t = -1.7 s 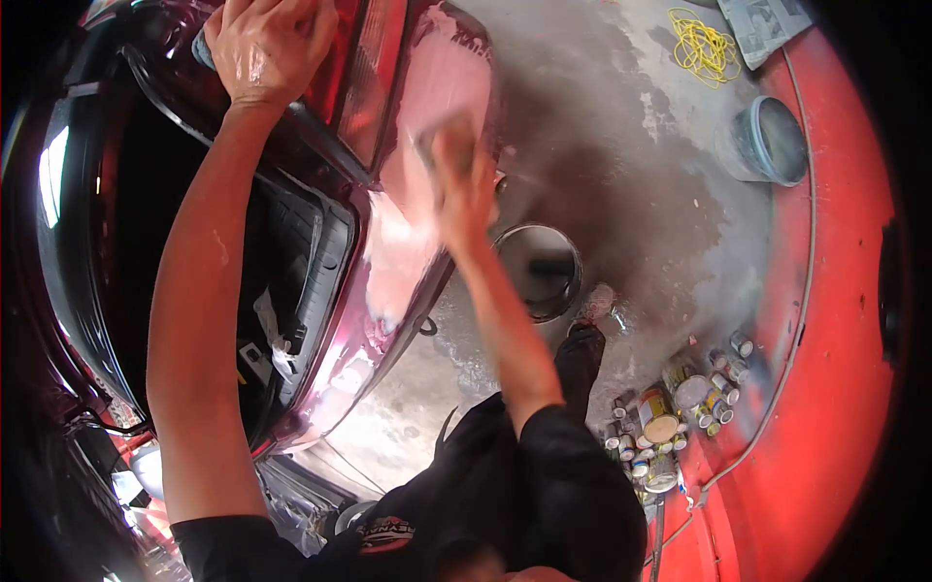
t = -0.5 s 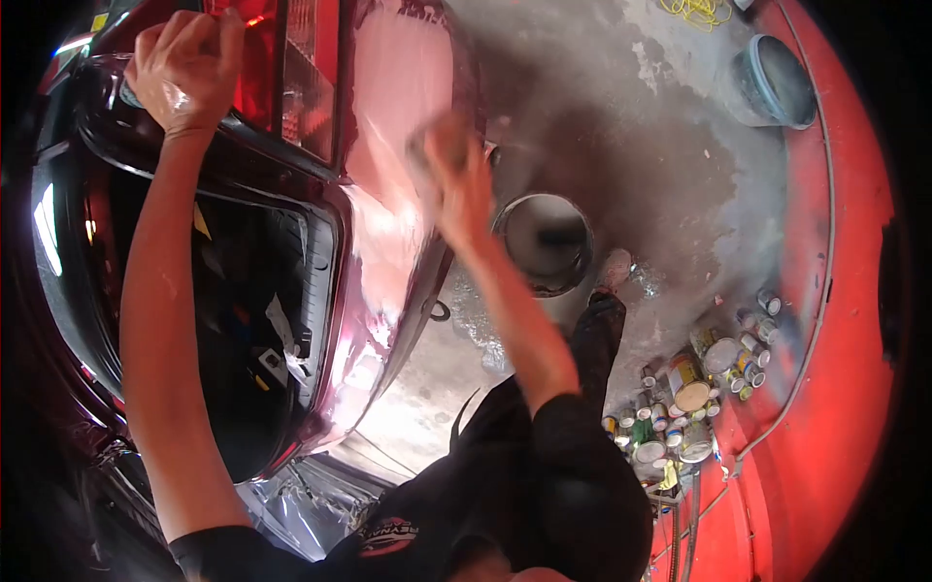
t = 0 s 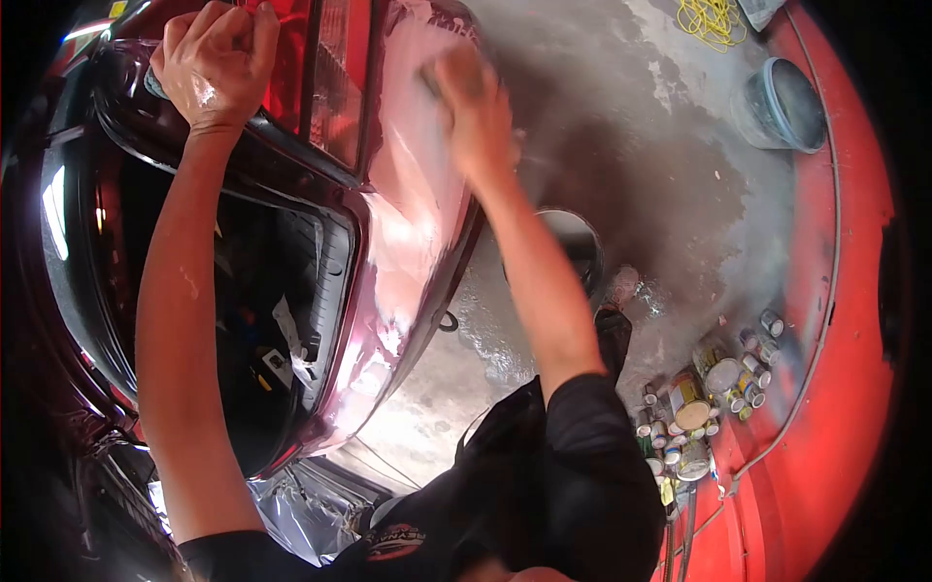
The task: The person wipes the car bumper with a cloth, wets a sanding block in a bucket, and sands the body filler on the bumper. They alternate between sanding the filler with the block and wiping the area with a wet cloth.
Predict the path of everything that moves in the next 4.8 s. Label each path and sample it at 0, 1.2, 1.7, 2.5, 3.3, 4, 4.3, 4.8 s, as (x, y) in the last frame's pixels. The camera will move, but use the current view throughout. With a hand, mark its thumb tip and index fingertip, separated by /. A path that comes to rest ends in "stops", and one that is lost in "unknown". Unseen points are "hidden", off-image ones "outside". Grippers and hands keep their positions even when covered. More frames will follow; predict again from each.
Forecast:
brown sanding block: (453, 73) (429, 134) (414, 134) (453, 61) (470, 56) (472, 134) (482, 67) (480, 52)
blue-grey cloth: (156, 81) (179, 69) (180, 68) (153, 84) stops
right hand: (447, 108)/(436, 71) (427, 152)/(419, 111) (411, 146)/(395, 104) (447, 100)/(448, 61) (466, 93)/(464, 47) (465, 163)/(461, 124) (475, 100)/(476, 60) (476, 88)/(476, 47)

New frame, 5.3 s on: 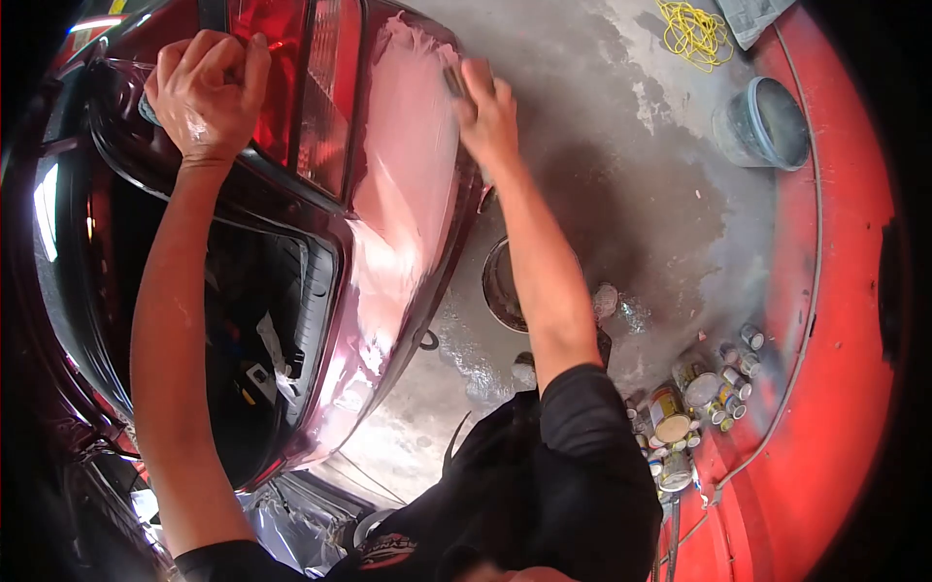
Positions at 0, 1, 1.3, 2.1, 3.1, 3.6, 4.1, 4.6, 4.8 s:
brown sanding block: (466, 81) (430, 64) (402, 179) (440, 1) (262, 67) (277, 90) (275, 82) (273, 84) (276, 95)
blue-grey cloth: (150, 106) (147, 110) (146, 111) (146, 110) (147, 111) (153, 126) (149, 118) (146, 122) (149, 126)
left hand: (262, 38)/(235, 72) (260, 38)/(238, 66) (256, 37)/(233, 68) (275, 45)/(240, 60) (257, 48)/(236, 40) (264, 54)/(241, 15) stops
right hand: (460, 120)/(463, 78) (421, 110)/(421, 65) (395, 194)/(384, 156) (420, 11)/outside (390, 51)/(427, 15) (381, 188)/(408, 134) (369, 109)/(395, 62) (380, 219)/(390, 163) (394, 158)/(419, 107)

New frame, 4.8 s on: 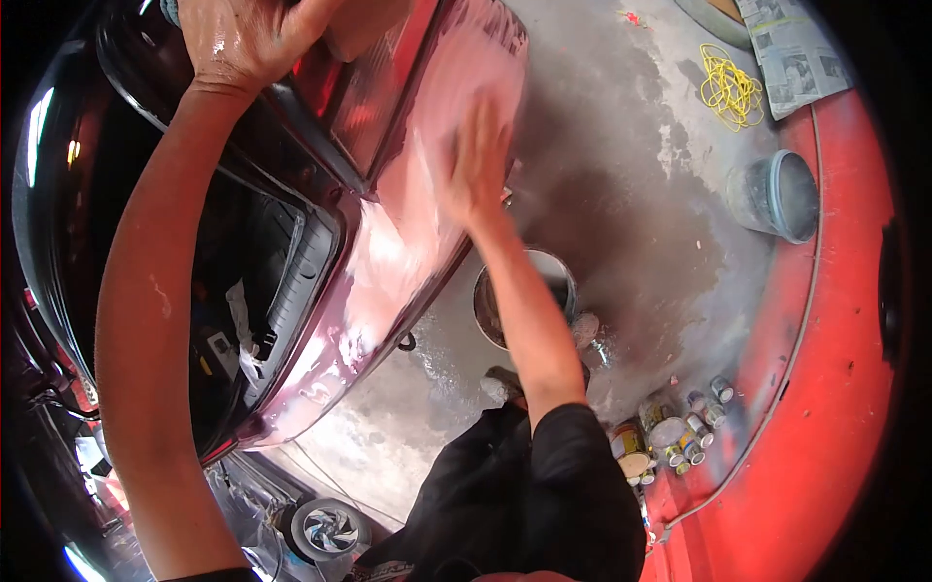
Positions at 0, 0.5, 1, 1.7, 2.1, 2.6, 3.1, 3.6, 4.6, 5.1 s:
brown sanding block: (354, 17) (358, 4) (348, 3) (365, 20) (349, 34) (356, 48) (357, 7) outside (532, 280) (525, 313)
blue-grey cloth: (170, 10) outside (177, 0) outside outside (197, 7) outside outside (486, 274) (507, 297)
left hand: outside outside outside outside outside outside outside outside (520, 294)/(516, 278) (507, 292)/(503, 289)
right hand: (432, 143)/(475, 94) (442, 152)/(495, 111) (456, 101)/(510, 68) (385, 304)/(426, 258) (433, 60)/(476, 7) (406, 223)/(443, 163) (430, 70)/(482, 32) (450, 288)/(490, 237) (527, 276)/(547, 273) (520, 282)/(527, 281)

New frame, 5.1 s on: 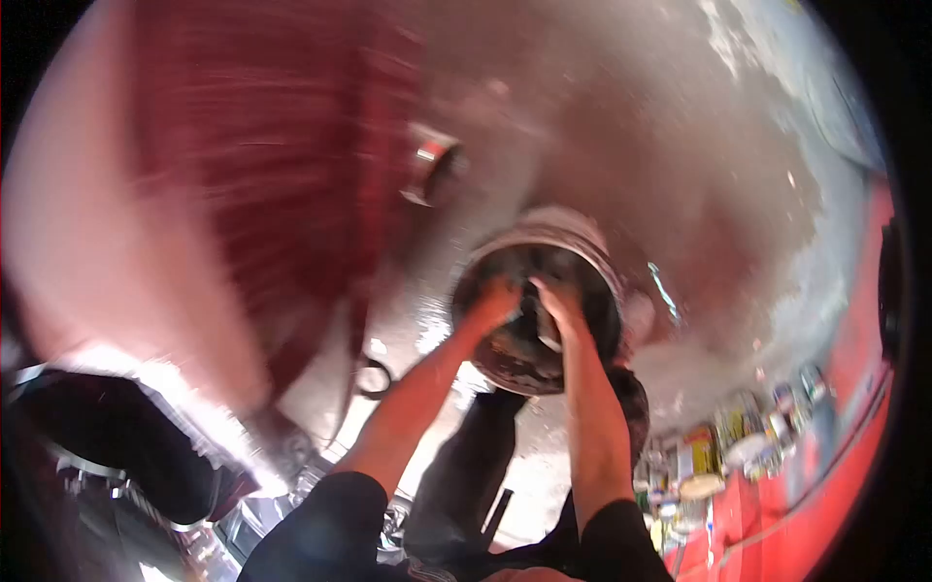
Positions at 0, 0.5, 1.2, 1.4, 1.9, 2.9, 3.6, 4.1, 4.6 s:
brown sanding block: (548, 319) (495, 368) (105, 335) hidden hidden hidden hidden hidden hidden
blue-grey cloth: (517, 298) (18, 248) (47, 347) hidden hidden hidden hidden hidden hidden
right hand: (533, 272)/(548, 264) (467, 359)/(496, 331) (89, 373)/(93, 141) unknown

